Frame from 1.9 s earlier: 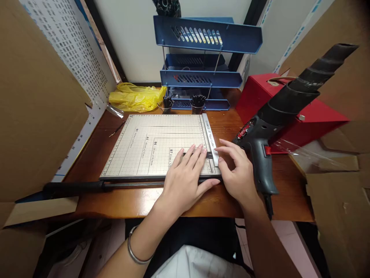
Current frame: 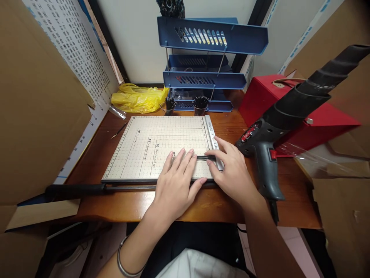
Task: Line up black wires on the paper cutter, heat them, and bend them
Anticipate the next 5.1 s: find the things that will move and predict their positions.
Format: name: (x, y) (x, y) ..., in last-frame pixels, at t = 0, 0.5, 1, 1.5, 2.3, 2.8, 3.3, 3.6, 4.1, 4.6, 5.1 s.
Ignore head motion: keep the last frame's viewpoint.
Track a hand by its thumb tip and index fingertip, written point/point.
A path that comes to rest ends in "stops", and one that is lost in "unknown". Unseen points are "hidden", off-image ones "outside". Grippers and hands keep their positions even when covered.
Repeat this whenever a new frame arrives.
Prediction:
left hand: (205, 178)/(198, 156) (209, 181)/(203, 161) (210, 183)/(203, 160) (210, 181)/(204, 160) (211, 182)/(204, 160) (211, 181)/(204, 160) (214, 183)/(209, 162) (218, 184)/(210, 161) (220, 186)/(209, 161) (217, 181)/(207, 158) (203, 159)/(207, 158)
right hand: (210, 160)/(205, 156) (212, 160)/(206, 158) (209, 154)/(211, 143) (211, 154)/(214, 145) (209, 154)/(210, 156) stops

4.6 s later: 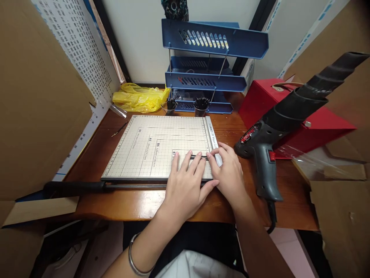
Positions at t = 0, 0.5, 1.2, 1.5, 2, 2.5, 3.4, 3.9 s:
left hand: (217, 181)/(207, 158) (203, 159)/(207, 158) (203, 158)/(207, 159) (193, 159)/(194, 155) (194, 163)/(193, 158) (209, 180)/(199, 154) (211, 179)/(201, 155) unknown

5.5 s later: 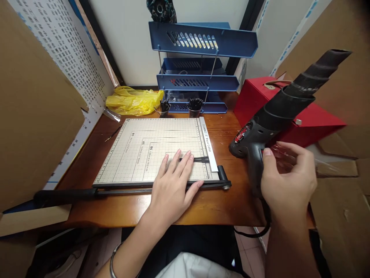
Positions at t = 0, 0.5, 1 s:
left hand: (201, 181)/(194, 156) (186, 179)/(182, 158) (184, 179)/(179, 157)
right hand: (266, 151)/(277, 141) (263, 151)/(263, 148) (260, 149)/(265, 145)

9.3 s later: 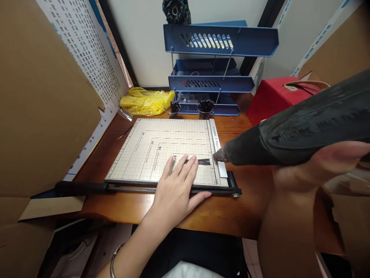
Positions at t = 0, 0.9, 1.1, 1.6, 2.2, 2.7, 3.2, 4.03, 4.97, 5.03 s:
bunch of short black wires: (199, 161) (195, 162) (195, 162) (196, 160) (195, 157) (192, 155) (195, 156) (201, 157) (194, 158) (194, 158)
black heat gun: (309, 127) (305, 123) (307, 124) (301, 121) (303, 122) (302, 122) (304, 123) (319, 122) (306, 118) (305, 118)
left hand: (211, 192)/(201, 161) (177, 185)/(169, 208) (190, 187)/(189, 181) (199, 183)/(192, 161) (196, 175)/(190, 154) (192, 167)/(183, 148) unknown
right hand: (348, 151)/(310, 105) (338, 132)/(310, 96) (337, 137)/(304, 101) (321, 137)/(287, 112) (323, 138)/(288, 109) (323, 139)/(293, 107) (314, 130)/(301, 108) (349, 131)/(317, 114) unknown

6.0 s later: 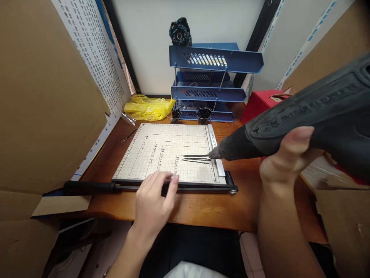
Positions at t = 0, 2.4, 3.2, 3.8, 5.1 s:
bunch of short black wires: (197, 158) (197, 158) (196, 153) (195, 150) (201, 148)
black heat gun: (289, 122) hidden (269, 127) stops
left hand: (175, 179)/(173, 179) (201, 146)/(189, 156) (234, 169)/(221, 155) (205, 151)/(194, 155) (194, 150)/(194, 152)

